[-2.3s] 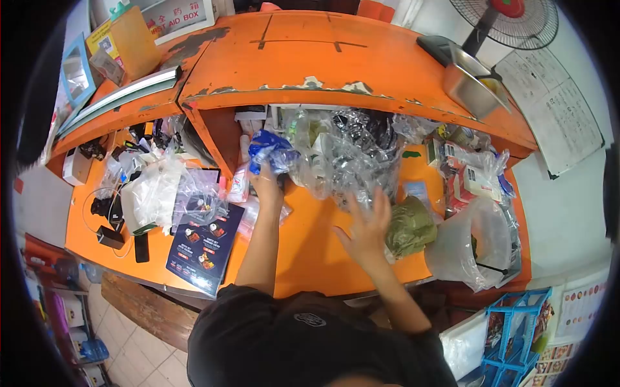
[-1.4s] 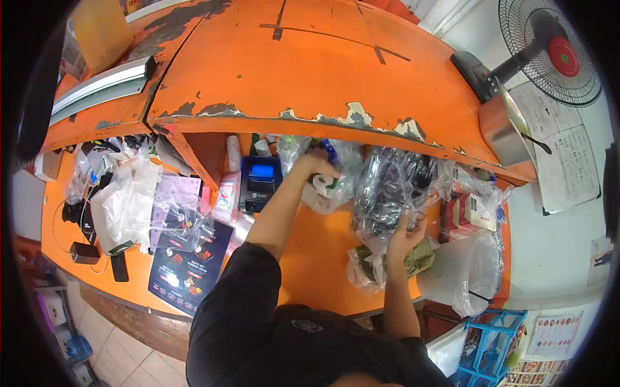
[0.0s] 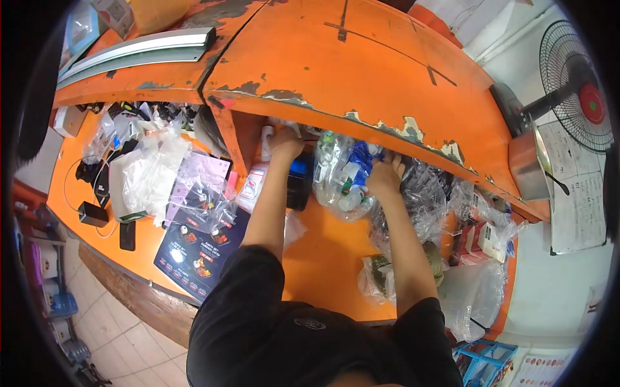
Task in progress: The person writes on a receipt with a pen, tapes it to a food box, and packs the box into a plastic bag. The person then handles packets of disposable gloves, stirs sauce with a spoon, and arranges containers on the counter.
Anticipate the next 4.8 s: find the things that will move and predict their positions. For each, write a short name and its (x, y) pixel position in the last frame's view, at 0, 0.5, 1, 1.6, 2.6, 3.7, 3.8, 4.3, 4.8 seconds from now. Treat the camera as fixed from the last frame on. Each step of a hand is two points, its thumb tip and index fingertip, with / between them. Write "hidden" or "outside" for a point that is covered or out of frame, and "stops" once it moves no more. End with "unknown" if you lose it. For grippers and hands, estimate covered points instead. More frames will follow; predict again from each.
clear bag of white and green items: (339, 179) (342, 175) (329, 161) hidden (371, 224) stops
left hand: (299, 135)/(292, 133) (362, 176)/(364, 159) (354, 160)/(359, 152) (447, 368)/(442, 367) outside outside stops
right hand: (375, 175)/(377, 160) (388, 164)/(396, 154) (366, 282)/(371, 272) outside outside outside outside outside outside

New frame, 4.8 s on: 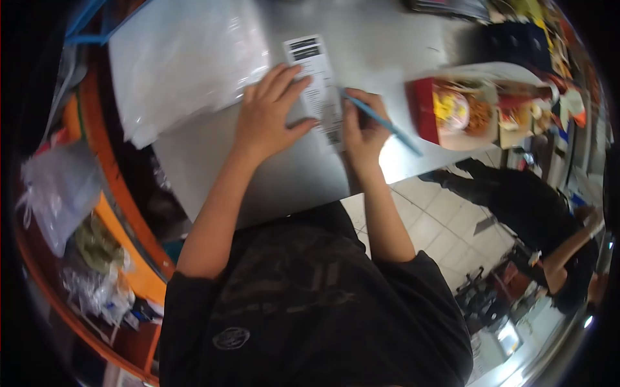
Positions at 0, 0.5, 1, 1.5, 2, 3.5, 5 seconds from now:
long printed receipt: (316, 92) (320, 94) (322, 94) (321, 93) (319, 94) (305, 85) (305, 85)
blue pen: (382, 121) (366, 115) (369, 120) (364, 129) (375, 95) (307, 90) (307, 90)
red and white food box: (454, 111) (454, 111) (454, 111) (454, 111) (454, 111) (391, 121) (382, 123)
left hand: (310, 120)/(308, 80) (310, 126)/(308, 83) (309, 125)/(309, 83) (309, 126)/(308, 83) (315, 130)/(302, 69) (431, 42)/(440, 42) (359, 171)/(374, 147)
right hand: (349, 106)/(350, 95) (329, 108)/(330, 99) (328, 110)/(329, 104) (328, 119)/(328, 114) (333, 119)/(338, 118) (500, 112)/(501, 102) (427, 179)/(433, 158)

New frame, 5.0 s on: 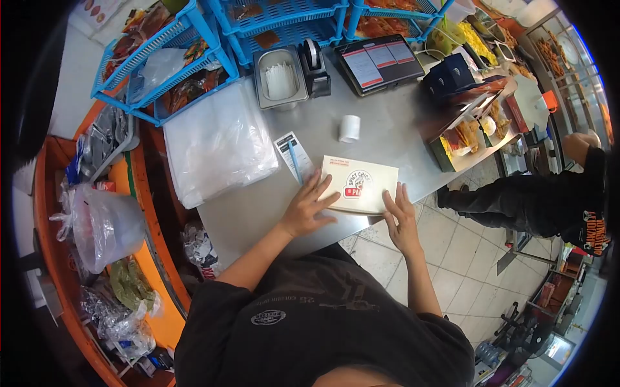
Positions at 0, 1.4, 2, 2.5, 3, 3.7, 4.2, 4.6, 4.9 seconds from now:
long printed receipt: (297, 163) (297, 163) (297, 163) (297, 163) (297, 163) (303, 171) (241, 120) (262, 207) (263, 207)
red and white food box: (358, 186) (354, 183) (360, 172) (361, 172) (361, 170) (362, 172) (348, 176) (327, 185) (327, 185)
left hand: (334, 212)/(339, 194) (353, 207)/(354, 198) (365, 197)/(366, 187) (364, 196)/(364, 188) (363, 196)/(375, 179) (286, 151)/(284, 140) (240, 130)/(228, 114) (250, 210)/(249, 177) (253, 201)/(248, 178)
right hand: (387, 210)/(386, 194) (327, 94)/(331, 97) (402, 123)/(415, 100) (392, 88)/(395, 69) (380, 198)/(414, 177) (375, 200)/(379, 193) (360, 183)/(386, 158) (339, 148)/(342, 143) (318, 69)/(318, 75)

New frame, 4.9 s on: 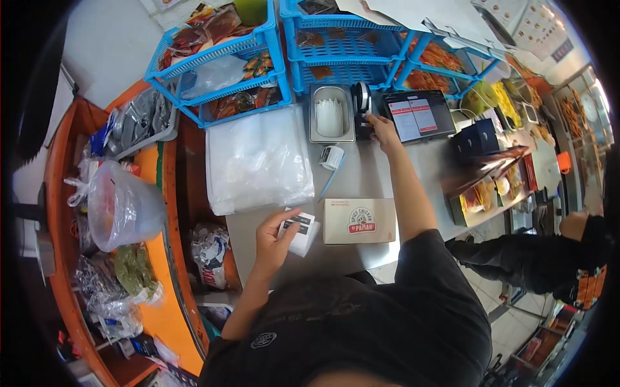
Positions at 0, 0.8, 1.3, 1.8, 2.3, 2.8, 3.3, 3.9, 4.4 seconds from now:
long printed receipt: (300, 232) (338, 203) (328, 218) (348, 216) (361, 216) (357, 217) (380, 213) (382, 198) (382, 198)
red and white food box: (359, 221) (359, 221) (359, 221) (359, 221) (359, 221) (361, 220) (382, 221) (377, 205) (377, 205)
left hand: (295, 226)/(295, 205) (344, 195)/(341, 189) (333, 210)/(326, 199) (324, 198)/(317, 195) (320, 212)/(320, 213) (381, 239)/(401, 207) (393, 248)/(424, 210) (264, 179)/(252, 165) (247, 207)/(246, 193)
right hand: (367, 114)/(365, 119) (339, 180)/(338, 158) (366, 127)/(365, 132) (368, 233)/(355, 190) (394, 216)/(395, 183) (402, 213)/(404, 188) (413, 225)/(417, 191) (310, 174)/(309, 162) (249, 181)/(259, 169)

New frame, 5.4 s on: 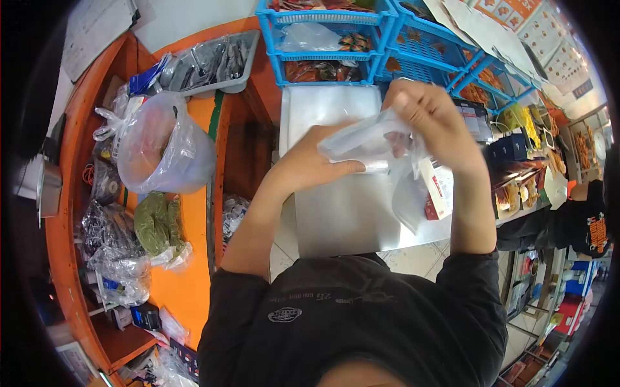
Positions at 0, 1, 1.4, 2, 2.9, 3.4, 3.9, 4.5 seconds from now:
clear plastic carrier bag: (387, 155) (365, 183) (397, 200) (397, 187) (380, 202) (366, 198) (352, 200) (362, 202)
left hand: (366, 168)/(369, 139) (345, 170)/(328, 161) (419, 212)/(403, 203) (361, 211)/(362, 213) (349, 219)/(326, 184) (365, 197)/(359, 191) (315, 209)/(299, 192) (353, 217)/(351, 197)
right hand: (397, 94)/(398, 116) (400, 183)/(392, 190) (402, 195)/(391, 201) (444, 176)/(451, 184) (419, 157)/(426, 181) (380, 195)/(380, 184) (392, 214)/(389, 185) (387, 212)/(387, 200)

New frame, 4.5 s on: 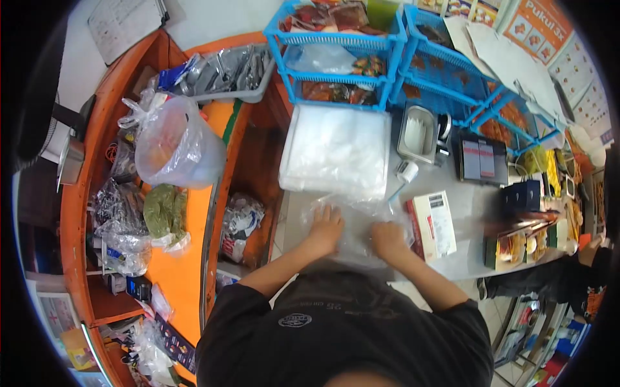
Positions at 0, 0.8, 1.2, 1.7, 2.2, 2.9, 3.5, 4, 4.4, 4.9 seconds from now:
long printed receipt: (443, 223) (443, 223) (443, 223) (424, 206) (355, 234) (372, 232) (374, 261) (348, 252) (333, 247) (319, 242)
red and white food box: (431, 225) (431, 225) (431, 225) (418, 215) (358, 236) (361, 234) (370, 256) (351, 254) (355, 258) (344, 225)
clear plastic carrier bag: (355, 228) (356, 229) (359, 233) (359, 233) (358, 236) (362, 238) (371, 266) (347, 253) (338, 243) (333, 213)
clear disposable glove: hidden (330, 61) (303, 159) hidden hidden hidden hidden hidden hidden hidden
left hand: (337, 243)/(339, 222) (317, 58)/(316, 56) (325, 199)/(325, 189) (316, 229)/(305, 211) (327, 222)/(324, 218) (375, 248)/(368, 231) (309, 286)/(296, 260) (335, 277)/(344, 230) (355, 267)/(354, 270) (340, 172)/(341, 193)
right hand: (372, 244)/(376, 232) (392, 204)/(389, 195) (432, 224)/(459, 203) (421, 245)/(441, 191) (363, 258)/(359, 225) (402, 236)/(403, 236) (447, 264)/(463, 236) (301, 299)/(296, 296) (323, 176)/(325, 180) (336, 226)/(363, 194)

